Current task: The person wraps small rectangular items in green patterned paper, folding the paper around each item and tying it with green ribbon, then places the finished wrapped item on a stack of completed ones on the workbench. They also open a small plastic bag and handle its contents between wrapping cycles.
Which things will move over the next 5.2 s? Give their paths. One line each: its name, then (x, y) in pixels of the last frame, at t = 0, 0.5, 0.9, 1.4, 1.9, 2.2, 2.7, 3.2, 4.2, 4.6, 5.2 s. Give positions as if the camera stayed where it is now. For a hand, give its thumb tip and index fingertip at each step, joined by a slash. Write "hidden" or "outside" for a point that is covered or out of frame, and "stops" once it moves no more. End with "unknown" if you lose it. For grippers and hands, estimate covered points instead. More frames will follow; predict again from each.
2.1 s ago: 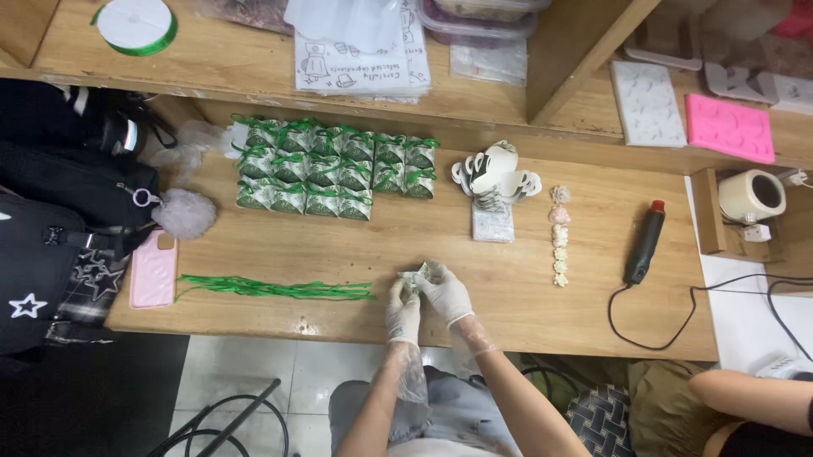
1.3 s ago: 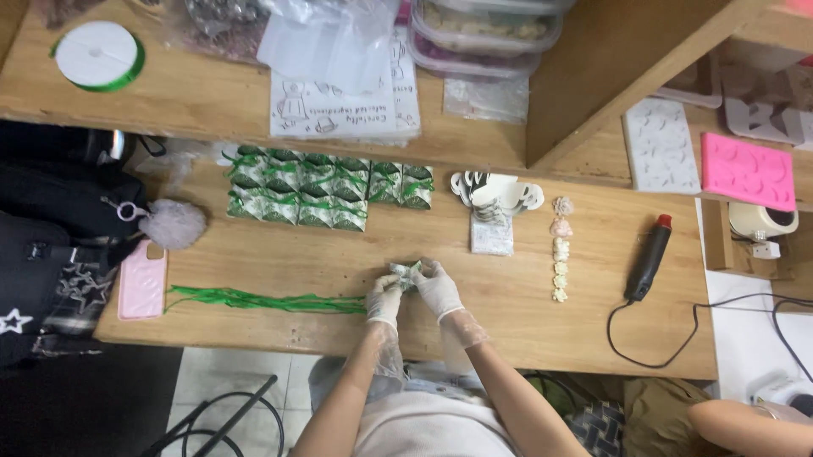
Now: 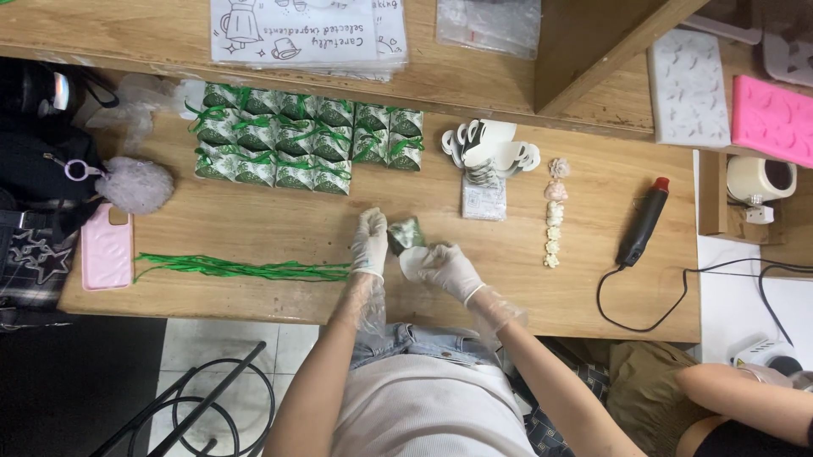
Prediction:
green patterned paper gift box with white inside: (406, 239) (403, 228) (411, 240) (413, 241) (430, 235) (439, 238) (445, 233) (556, 165) (541, 179) (538, 169) (533, 151)
yellow wax flower: hidden hidden hidden hidden (414, 236) (427, 241) (433, 246) (428, 259) hidden hidden (429, 239)
small printed plastic bag: hidden hidden hidden hidden (414, 236) (427, 241) (433, 246) (429, 259) hidden hidden (425, 242)
left hand: (381, 217)/(378, 211) (414, 253)/(413, 248) (409, 250)/(402, 241) (406, 254)/(405, 248) (413, 246)/(402, 223) (429, 237)/(412, 236) (424, 253)/(422, 231) (454, 280)/(427, 225) (497, 211)/(496, 193) (489, 223)/(484, 204) (419, 204)/(417, 197)
right hand: (422, 274)/(429, 261) (416, 237)/(412, 232) (417, 242)/(417, 239) (416, 244)/(412, 230) (444, 234)/(449, 221) (466, 250)/(462, 233) (464, 256)/(462, 240) (536, 226)/(542, 208) (509, 205)/(506, 209) (516, 183)/(528, 182) (531, 185)/(532, 188)

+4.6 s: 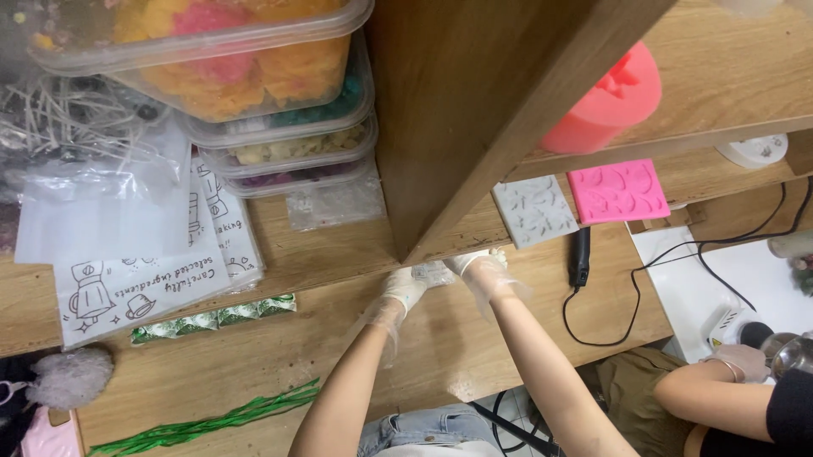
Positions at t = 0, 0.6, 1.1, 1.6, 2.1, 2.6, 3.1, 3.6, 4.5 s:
green patterned paper gift box with white inside: (422, 254) (409, 241) (396, 229) stops
yellow wax flower: hidden (373, 318) (351, 318) hidden hidden hidden hidden hidden (279, 341)
small printed plastic bag: hidden (370, 322) (350, 318) (347, 318) (315, 321) (312, 324) (303, 324) (312, 333) (301, 358)
left hand: (428, 278)/(419, 261) (352, 288)/(350, 280) (333, 336)/(323, 325) (339, 327)/(348, 322) (323, 323)/(323, 320) (318, 337)/(296, 300) (303, 333)/(279, 306) (325, 346)/(298, 311) (249, 349)/(268, 299)
right hand: (432, 245)/(445, 237) (448, 239)/(452, 239) (351, 329)/(346, 288) (348, 287)/(350, 319) (337, 335)/(328, 305) (340, 352)/(337, 291) (349, 339)/(341, 316) (343, 332)/(343, 320) (356, 388)/(389, 359)

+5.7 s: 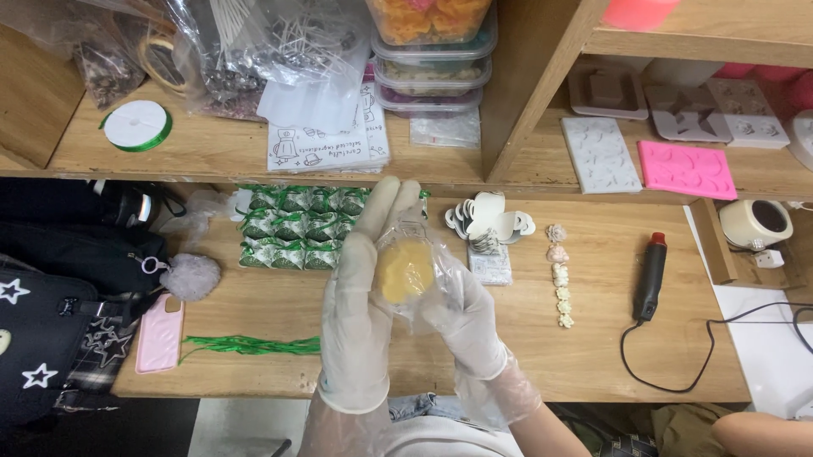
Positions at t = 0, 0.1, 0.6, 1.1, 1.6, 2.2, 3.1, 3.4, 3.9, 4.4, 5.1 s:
yellow wax flower: (405, 270) (408, 273) (490, 267) (453, 287) (530, 265) hidden hidden hidden (531, 233) (531, 234) (532, 227)
small printed plastic bag: (406, 264) (409, 263) (408, 265) (373, 265) (354, 298) (354, 292) (352, 296) (352, 297) (352, 293) (348, 299) (353, 313)
left hand: (348, 239)/(379, 188) (348, 239)/(385, 186) (397, 240)/(410, 203) (339, 244)/(355, 232) (328, 276)/(334, 278) (326, 272)/(333, 285) (327, 274)/(332, 283) (329, 275)/(336, 281) (333, 268)/(336, 269) (324, 274)/(328, 278) (326, 290)/(335, 294)
right hand: (423, 299)/(431, 258) (423, 302)/(432, 263) (406, 344)/(417, 282) (424, 345)/(428, 290) (513, 280)/(529, 270) (538, 230)/(526, 225) (520, 252)/(530, 245) (523, 258)/(531, 259) (510, 256)/(519, 254) (504, 264)/(508, 243) (495, 248)/(510, 229)

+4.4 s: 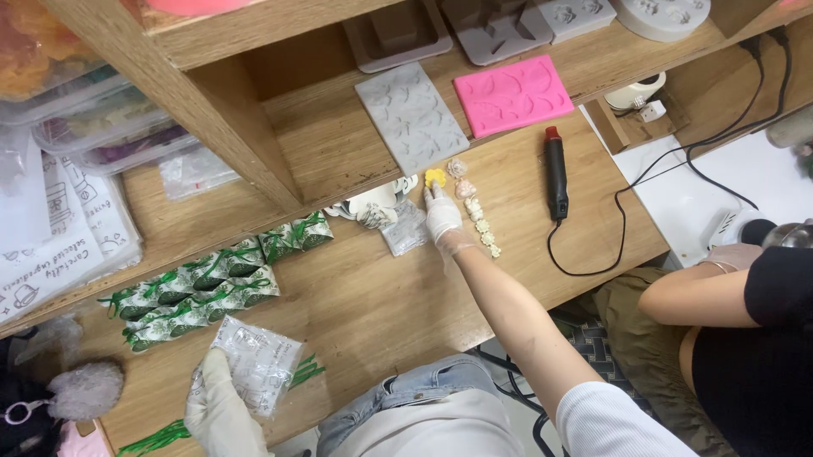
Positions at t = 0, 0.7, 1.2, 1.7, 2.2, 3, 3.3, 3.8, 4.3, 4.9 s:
small printed plastic bag: (258, 363) (270, 377) (316, 333) (312, 348) (310, 364) (340, 337) (341, 327) (344, 302) (365, 402) (410, 350)
left hand: (214, 357)/(224, 354) (223, 373)/(239, 369) (280, 323)/(293, 313) (274, 348)/(287, 334) (268, 372)/(283, 355) (295, 344)/(311, 328) (296, 338)/(312, 316) (301, 307)/(315, 283) (352, 383)/(333, 311) (383, 355)/(371, 316)
right hand: (431, 209)/(426, 185) (412, 201)/(419, 173) (384, 274)/(380, 237) (380, 332)/(338, 332) (354, 348)/(339, 329) (372, 330)/(358, 316) (378, 325)/(372, 314) (377, 281)/(373, 267) (374, 352)/(362, 334) (397, 296)/(383, 279)

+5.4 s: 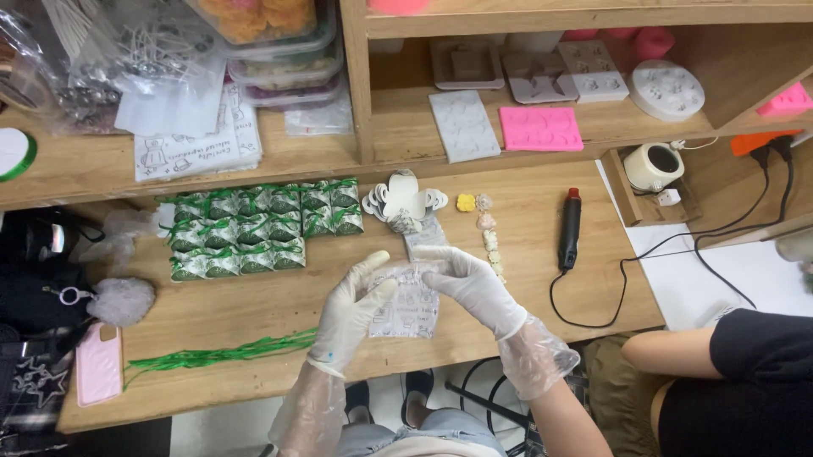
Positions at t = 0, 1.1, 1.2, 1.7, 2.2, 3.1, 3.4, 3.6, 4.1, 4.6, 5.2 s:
small printed plastic bag: (404, 300) (322, 282) (327, 284) (381, 283) (427, 261) (414, 249) hidden hidden hidden hidden hidden
stack of small printed plastic bags: (427, 236) (427, 236) (427, 236) (427, 236) (427, 236) (417, 239) (407, 256) (416, 260) (379, 298) (345, 312) (314, 431)
left hand: (392, 286)/(378, 245) (279, 264)/(287, 264) (286, 261)/(296, 267) (358, 264)/(357, 266) (406, 248)/(410, 201) (406, 236)/(400, 224) (387, 286)/(356, 268) (381, 329)/(358, 315) (381, 308)/(356, 282) (349, 311)/(357, 297) (325, 417)/(335, 403)
right hand: (426, 280)/(418, 254) (349, 298)/(349, 300) (361, 286)/(359, 299) (396, 293)/(396, 299) (443, 255)/(448, 275) (422, 239)/(448, 233) (416, 258)/(435, 246) (423, 267)/(433, 266) (392, 307)/(392, 297) (365, 314)/(372, 285) (340, 393)/(336, 383)

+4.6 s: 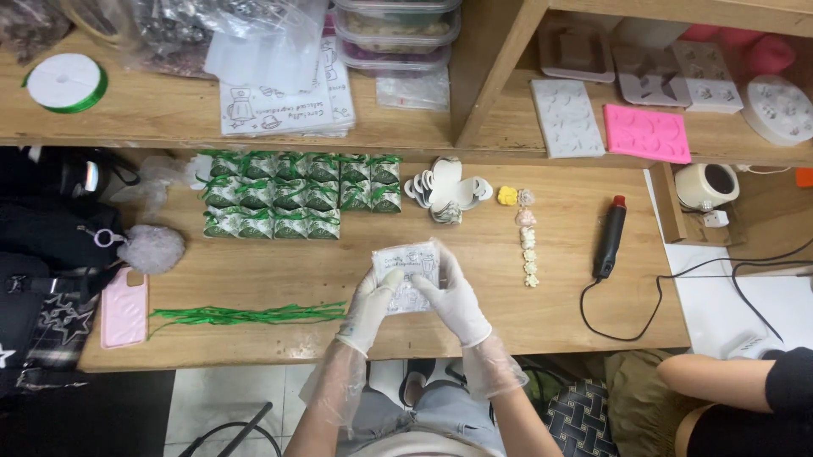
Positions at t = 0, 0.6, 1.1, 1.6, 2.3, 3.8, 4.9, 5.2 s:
stack of small printed plastic bags: (408, 275) (377, 382) (349, 317) (312, 180) (236, 203) (258, 110) (291, 114) (301, 120)
frosted white plastic bags: (262, 58) (262, 58) (262, 58) (262, 58) (248, 52) outside (273, 53) (286, 56)
left hand: (398, 274)/(406, 262) (369, 370)/(377, 359) (339, 307)/(346, 286) (293, 236)/(202, 158) (266, 242)/(269, 209) (275, 160)/(276, 118) (314, 153)/(243, 105) (306, 155)/(249, 105)
right hand: (415, 280)/(422, 252) (383, 351)/(377, 341) (380, 286)/(377, 293) (346, 150)/(349, 158) (322, 75)/(300, 25) (307, 25)/outside (333, 111)/(318, 76) (327, 172)/(344, 81)

